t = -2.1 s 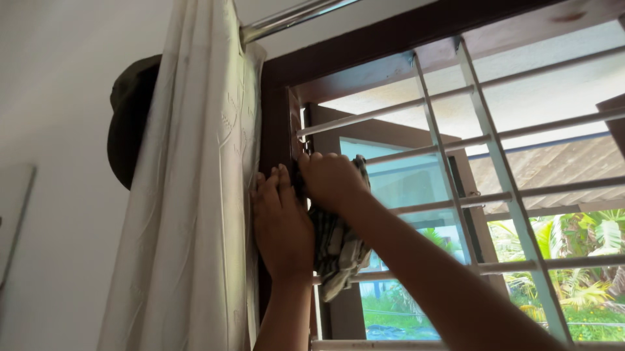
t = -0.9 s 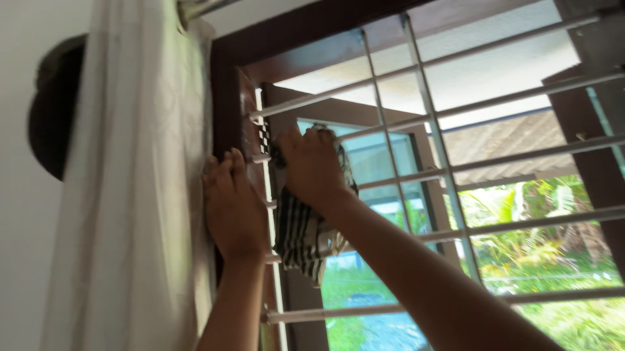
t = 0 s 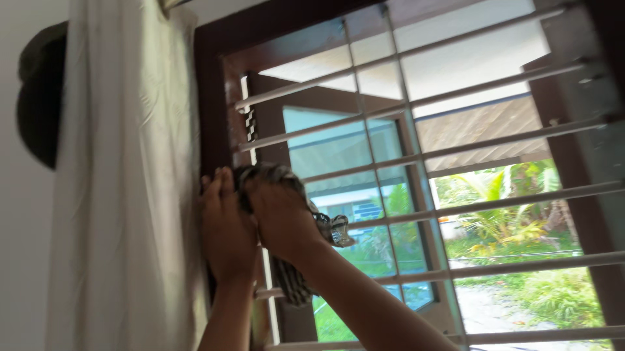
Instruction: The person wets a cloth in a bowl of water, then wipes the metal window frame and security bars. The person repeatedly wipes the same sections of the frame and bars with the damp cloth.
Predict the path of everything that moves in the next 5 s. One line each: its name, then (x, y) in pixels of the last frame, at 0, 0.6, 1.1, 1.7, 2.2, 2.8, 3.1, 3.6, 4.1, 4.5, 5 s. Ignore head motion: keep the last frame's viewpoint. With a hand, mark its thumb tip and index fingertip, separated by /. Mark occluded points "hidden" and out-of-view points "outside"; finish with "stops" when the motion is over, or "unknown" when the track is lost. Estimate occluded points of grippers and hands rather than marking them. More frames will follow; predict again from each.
black-and-white checkered cloth: (298, 219) (285, 254) (282, 251) (328, 230) (341, 237) (351, 252) (343, 232) (299, 257) (332, 280) (315, 309) (297, 319)
left hand: (240, 206)/(226, 170) (244, 208)/(224, 177) (238, 206)/(222, 177) (229, 204)/(220, 175) (230, 205)/(222, 176) (236, 201)/(226, 177) (235, 203)/(223, 176) (239, 203)/(231, 177) (234, 209)/(226, 182) (228, 211)/(227, 181) (226, 211)/(226, 181)
right hand: (261, 216)/(252, 184) (256, 211)/(262, 192) (252, 205)/(262, 195) (293, 181)/(308, 184) (312, 184)/(325, 181) (321, 185)/(331, 183) (306, 173)/(322, 178) (257, 205)/(260, 176) (322, 268)/(326, 230) (278, 270)/(278, 245) (268, 256)/(269, 245)

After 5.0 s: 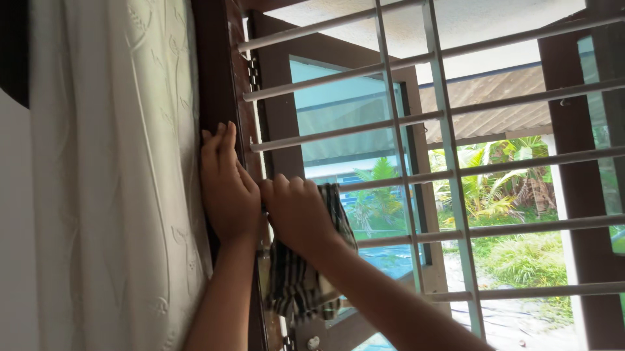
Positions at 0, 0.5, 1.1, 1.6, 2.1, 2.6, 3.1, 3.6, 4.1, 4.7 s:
black-and-white checkered cloth: (303, 268) (361, 263) (366, 258) (372, 245) (368, 258) (333, 284) (306, 319) (367, 309) (372, 315) (311, 327)
right hand: (273, 208)/(274, 197) (333, 199)/(342, 186) (333, 202)/(341, 190) (326, 192)/(343, 199) (353, 239)/(355, 200) (291, 279)/(286, 245) (273, 257)/(286, 256) (347, 250)/(350, 238) (344, 250)/(357, 254) (286, 269)/(291, 259)

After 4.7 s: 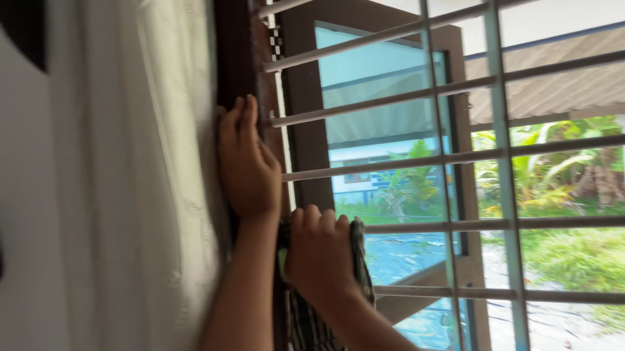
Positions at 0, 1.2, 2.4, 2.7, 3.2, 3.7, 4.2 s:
black-and-white checkered cloth: (322, 302) (307, 305) (352, 290) (323, 300) (396, 302) (321, 301) (380, 209)
left hand: (252, 137)/(250, 97) (238, 213)/(237, 184) (244, 221)/(244, 189) (244, 219)/(246, 191) (241, 216)/(240, 190) (267, 218)/(246, 196) (268, 219)/(250, 198)
right hand: (300, 244)/(305, 234) (282, 221)/(291, 216) (305, 235)/(318, 235) (291, 231)/(305, 223) (359, 218)/(373, 219) (296, 231)/(304, 218) (353, 180)/(375, 139)

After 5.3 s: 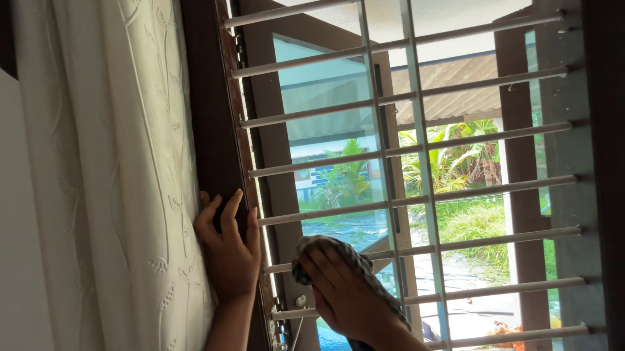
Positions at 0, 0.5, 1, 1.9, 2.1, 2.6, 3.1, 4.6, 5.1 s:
black-and-white checkered cloth: (347, 273) (305, 320) (333, 321) (382, 320) (373, 319) (307, 325) (324, 327) (377, 300) outside
left hand: (253, 212)/(237, 194) (254, 209)/(238, 191) (254, 209)/(237, 192) (254, 210)/(238, 192) (254, 208)/(238, 192) (253, 209)/(237, 193) (256, 211)/(240, 194) (261, 227)/(249, 207) (278, 300)/(260, 275)
right hand: (311, 289)/(302, 252) (270, 280)/(281, 272) (303, 278)/(311, 260) (336, 265)/(345, 260) (337, 259)/(348, 270) (273, 288)/(278, 269) (296, 281)/(299, 258) (343, 271)/(340, 249) (299, 345)/(289, 298)

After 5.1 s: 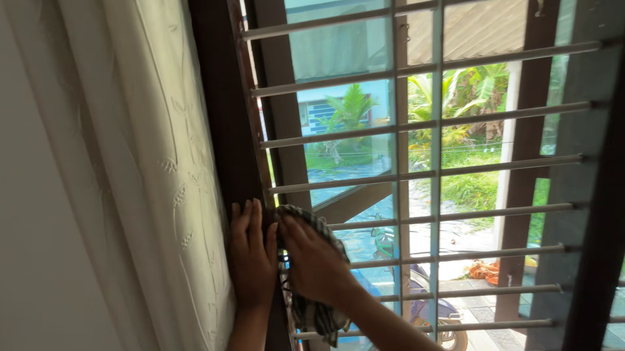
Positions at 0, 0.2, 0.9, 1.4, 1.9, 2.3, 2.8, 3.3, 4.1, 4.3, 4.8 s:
black-and-white checkered cloth: (314, 278) (316, 275) (373, 281) (367, 286) (365, 283) (312, 284) (310, 275) (345, 277) (370, 296) (370, 298) (346, 285)
left hand: (275, 223)/(257, 201) (274, 223)/(256, 199) (267, 226)/(252, 202) (265, 228)/(250, 205) (263, 226)/(251, 202) (263, 227)/(250, 203) (265, 226)/(252, 203) (264, 226)/(254, 203) (283, 283)/(270, 279) (294, 290)/(282, 284) (314, 293)/(308, 292)
right hand: (295, 263)/(285, 223) (295, 246)/(287, 218) (348, 232)/(349, 224) (345, 229)/(351, 229) (335, 223)/(343, 229) (285, 234)/(294, 234) (275, 236)/(286, 231) (323, 235)/(325, 224) (360, 285)/(353, 254) (353, 280)/(348, 255) (309, 235)/(319, 226)

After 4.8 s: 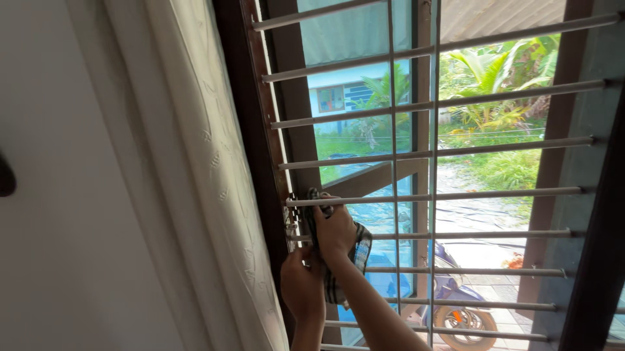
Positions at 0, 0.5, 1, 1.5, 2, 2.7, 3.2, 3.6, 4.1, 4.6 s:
black-and-white checkered cloth: (347, 252) (343, 265) (341, 263) (320, 277) (320, 272) (361, 276) (326, 274) (362, 271) (317, 272) (335, 275)
left hand: (317, 254)/(312, 253) (318, 257)/(313, 256) (300, 237)/(282, 237) (295, 231)/(278, 232) (288, 236)/(272, 234) stops
right hand: (316, 206)/(326, 200) (315, 231)/(321, 225) (315, 255)/(312, 232) (295, 237)/(309, 239) (296, 237)/(306, 233) (343, 239)/(347, 230) (319, 234)/(325, 231) (343, 233)/(343, 222) (298, 236)/(301, 226) (325, 241)/(332, 227)

